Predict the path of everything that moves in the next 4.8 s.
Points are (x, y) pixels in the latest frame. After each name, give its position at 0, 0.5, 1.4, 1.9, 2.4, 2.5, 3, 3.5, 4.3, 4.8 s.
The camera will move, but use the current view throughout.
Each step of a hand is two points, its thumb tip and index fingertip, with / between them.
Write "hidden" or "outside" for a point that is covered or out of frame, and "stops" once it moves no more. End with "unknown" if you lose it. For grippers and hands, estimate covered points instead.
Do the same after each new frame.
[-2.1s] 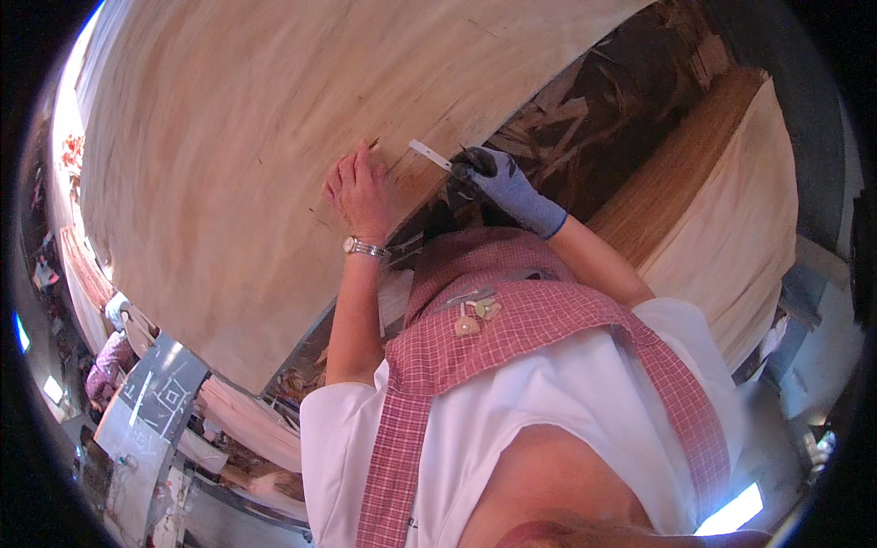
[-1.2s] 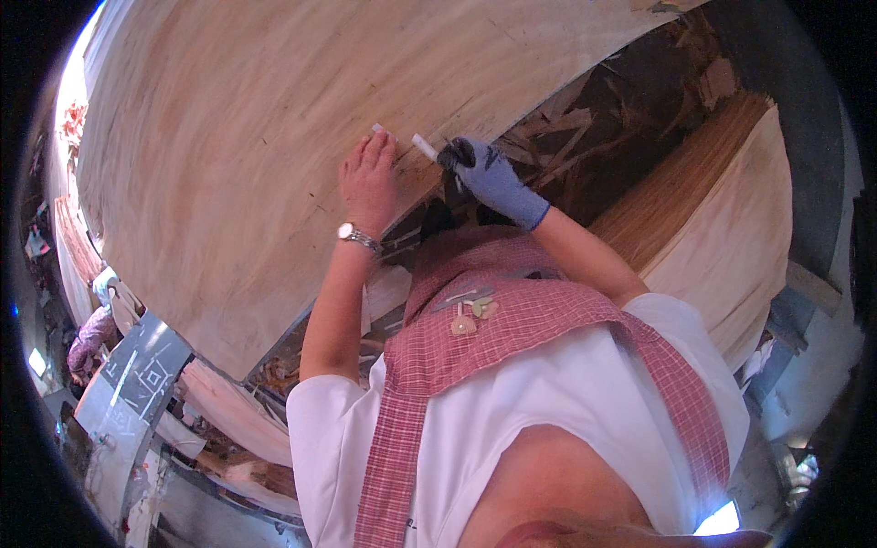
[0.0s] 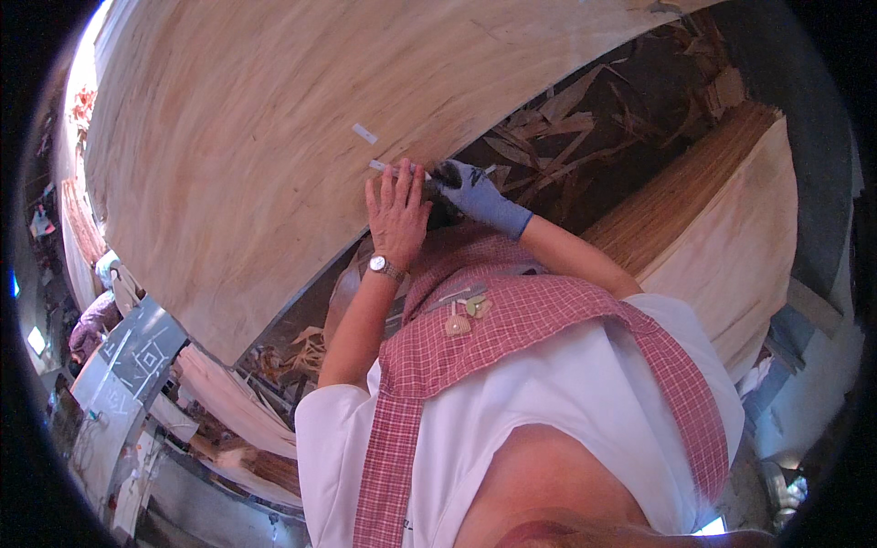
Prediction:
white paper tape strip: (426, 175) (553, 73) (555, 16) (560, 30) (628, 60) (627, 59) hidden hidden (670, 40) (655, 23)
left hand: (426, 205)/(419, 169) (426, 135)/(421, 104) (562, 72)/(556, 26) (550, 45)/(554, 12) (606, 34)/(613, 7) (607, 35)/(612, 7) (605, 32)/(609, 4) (601, 33)/(607, 8) (619, 43)/(629, 22) (632, 52)/(635, 17)
right hand: (437, 182)/(440, 169) (564, 85)/(564, 74) (571, 25)/(570, 33) (566, 36)/(568, 33) (642, 74)/(638, 63) (643, 75)/(639, 64) (639, 23)/(636, 10) (648, 35)/(641, 24) (677, 55)/(674, 46) (663, 40)/(660, 33)

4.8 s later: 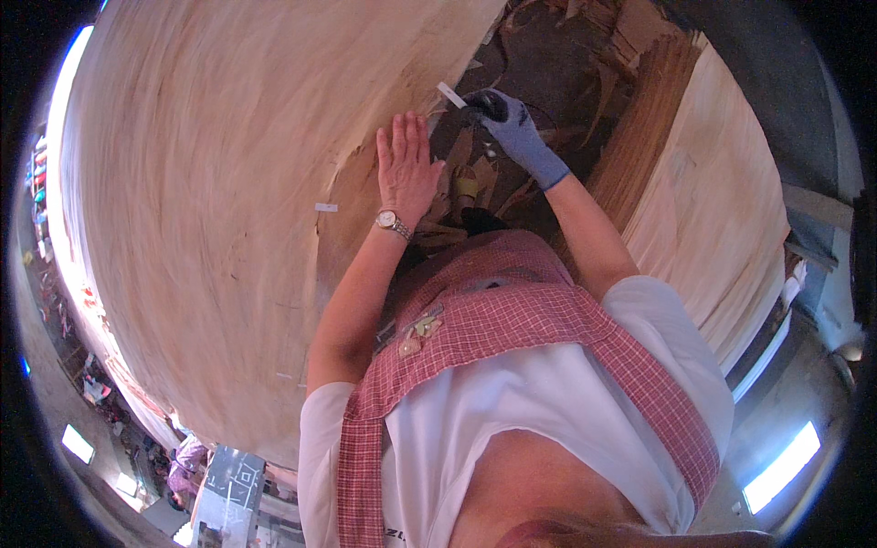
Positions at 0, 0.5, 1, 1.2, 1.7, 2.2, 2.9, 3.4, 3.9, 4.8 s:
white paper tape strip: (452, 96) (419, 102) (455, 142) (411, 142) (397, 136) (367, 138) (398, 155) (443, 139) (418, 205) (434, 127)
small dark utility knife: hidden hidden hidden hidden (428, 129) (393, 126) (438, 121) (473, 118) hidden hidden
left hand: (441, 160)/(421, 117) (412, 139)/(418, 100) (397, 191)/(368, 159) (387, 189)/(365, 160) (383, 176)/(375, 153) (378, 169)/(361, 137) (391, 185)/(394, 153) (392, 184)/(394, 152) (405, 190)/(405, 194) (440, 180)/(417, 141)
right hand: (469, 116)/(466, 102) (435, 109)/(443, 98) (467, 152)/(467, 130) (427, 153)/(431, 133) (412, 144)/(410, 145) (383, 144)/(391, 138) (415, 166)/(421, 160) (474, 160)/(464, 138) (457, 220)/(440, 199) (455, 144)/(458, 130)

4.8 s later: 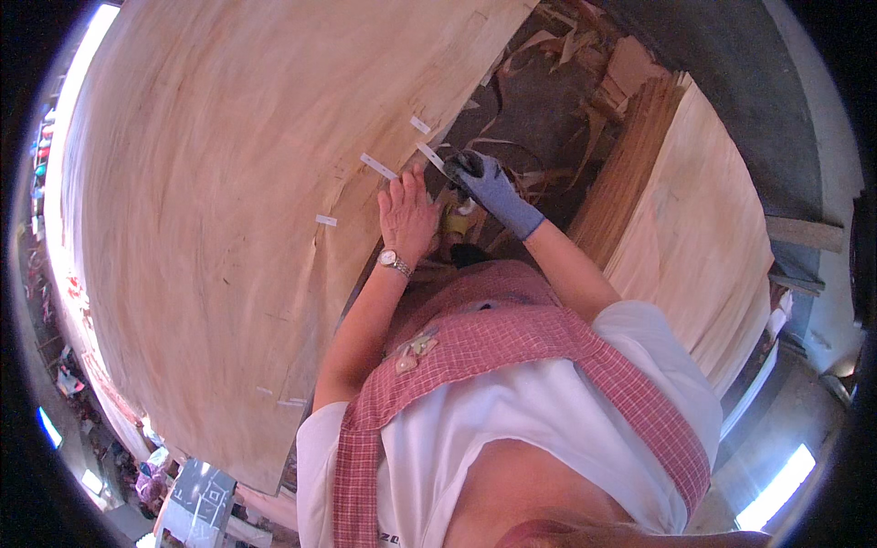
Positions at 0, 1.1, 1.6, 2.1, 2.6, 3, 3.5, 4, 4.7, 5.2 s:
white paper tape strip: (432, 156) (422, 158) (395, 230) (334, 341) (357, 330) (364, 388) (349, 425) (357, 414) (381, 424) (382, 445)
large veneer sheet with dark streaks: hidden hidden hidden hidden hidden (145, 274) (201, 302) (227, 268) (255, 244) (239, 304)
left hand: (435, 205)/(416, 166) (409, 188)/(416, 151) (354, 189)/(345, 163) (249, 280)/(228, 277) (284, 302)/(258, 312) (278, 322)/(247, 330) (282, 369)/(257, 379) (279, 375)/(258, 385) (301, 378)/(283, 393) (307, 425)/(298, 426)
right hand: (450, 173)/(454, 161) (435, 164)/(438, 160) (419, 235)/(412, 219) (322, 281)/(313, 260) (326, 134)/(305, 113) (307, 99)/(296, 78) (344, 107)/(327, 85) (336, 105)/(331, 80) (387, 95)/(375, 71) (257, 414)/(248, 418)

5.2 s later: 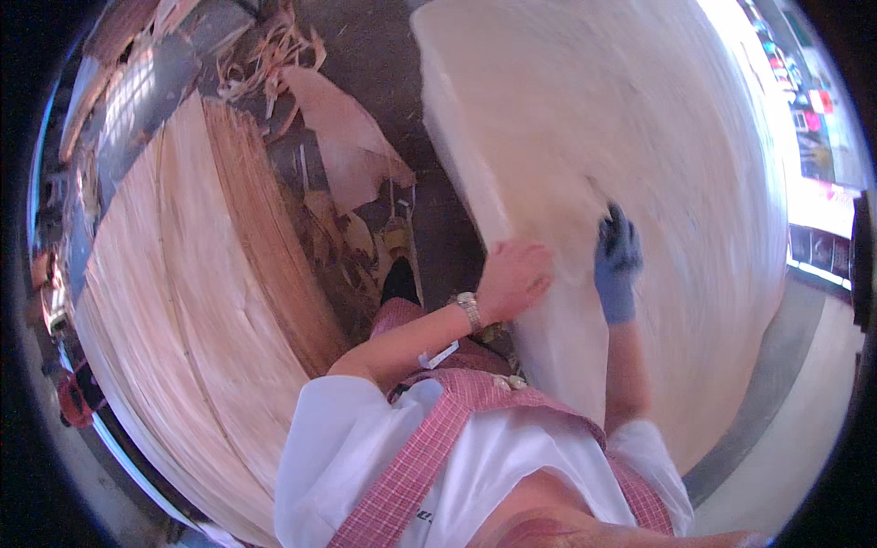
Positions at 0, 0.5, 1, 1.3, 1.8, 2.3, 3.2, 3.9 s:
white paper tape strip: (440, 356) (382, 246) (402, 210) (376, 224) (319, 254) (324, 329) (375, 249) (512, 178)
reddish veneer offcut: (345, 137) (345, 137) (350, 136) (336, 115) (309, 129) (395, 181) (609, 315) (647, 267)
left hand: (547, 288)/(550, 261) (401, 180)/(392, 176) (398, 157)/(392, 165) (379, 157)/(377, 165) (331, 128)/(333, 130) (282, 214)/(293, 220) (456, 27)/(497, 59) (619, 97)/(611, 124)
right hand: (613, 238)/(622, 217) (543, 95)/(550, 80) (559, 121)/(570, 106) (545, 102)/(549, 93) (460, 108)/(462, 83) (448, 130)/(457, 107) (672, 413)/(682, 401) (672, 315)/(700, 312)

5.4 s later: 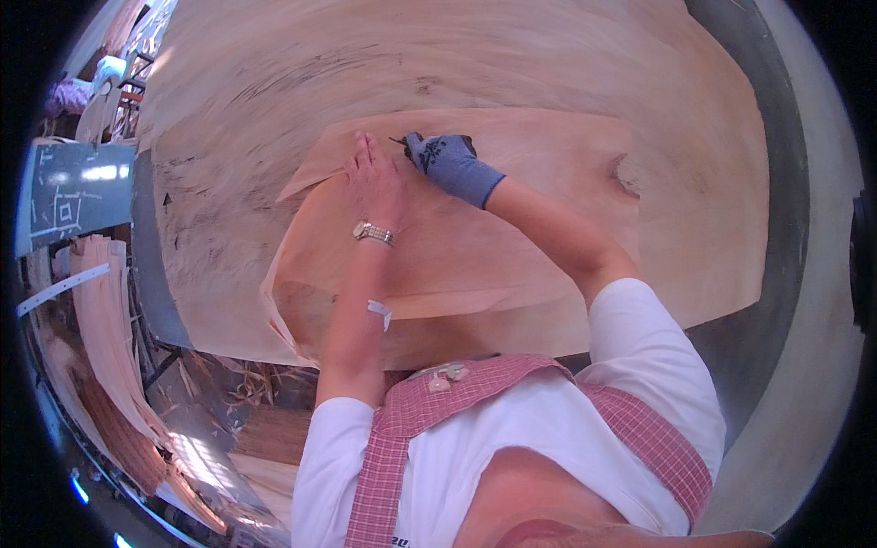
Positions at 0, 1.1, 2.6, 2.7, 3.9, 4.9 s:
white paper tape strip: (380, 311) (403, 296) (380, 264) (381, 259) (596, 274) (509, 207)
small dark utility knife: (403, 141) (417, 132) hidden hidden (647, 218) (553, 128)
narrow veneer patch: hidden hidden (509, 185) (509, 185) (481, 151) (454, 127)
left hand: (391, 161)/(370, 137) (412, 155)/(358, 128) (432, 44)/(445, 47) (423, 39)/(438, 41) (451, 160)/(456, 146) (426, 133)/(418, 124)
right hand: (416, 154)/(422, 147) (433, 130)/(431, 128) (460, 269)/(451, 226) (451, 267)/(438, 224) (631, 240)/(616, 239) (527, 138)/(521, 135)

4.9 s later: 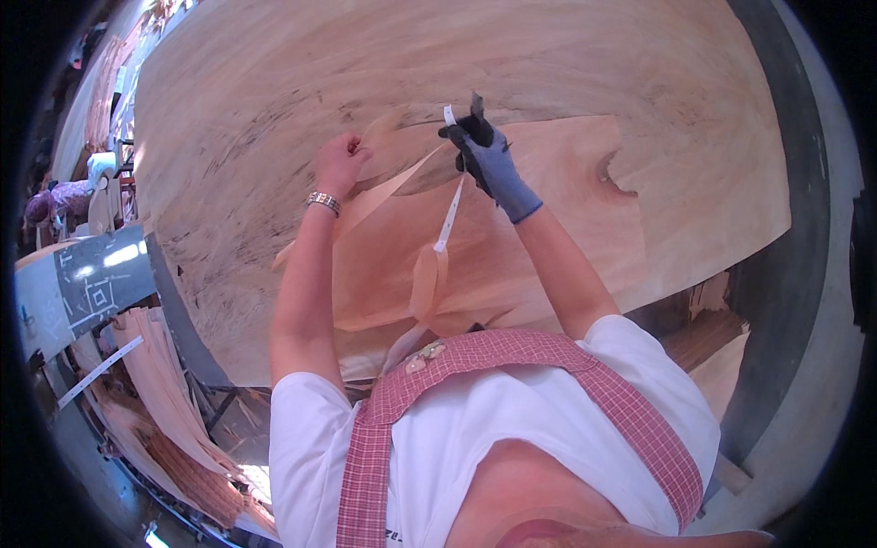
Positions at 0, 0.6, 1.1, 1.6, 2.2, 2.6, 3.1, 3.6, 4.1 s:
white paper tape strip: (454, 203) (449, 166) (451, 163) (449, 164) (456, 159) (466, 134) (442, 123) (444, 133) (455, 142)
small dark utility knife: (477, 110) (465, 107) (467, 108) (463, 102) (465, 101) (486, 101) (466, 110) (481, 131) (480, 151)
small pale veneer scrap: (354, 145) (302, 149) (276, 165) stops
left hand: (369, 152)/(360, 145) (326, 150)/(319, 153) (410, 192)/(402, 164) (390, 180)/(388, 176) (413, 176)/(406, 153) (417, 181)/(401, 150) (415, 167)/(407, 135) (410, 146)/(434, 117) (411, 151)/(451, 130)
right hand: (450, 131)/(448, 128) (445, 124)/(449, 125) (448, 124)/(448, 126) (446, 119)/(448, 123) (447, 119)/(449, 123) (464, 116)/(460, 119) (449, 128)/(449, 133) (458, 149)/(456, 152) (473, 168)/(483, 167)

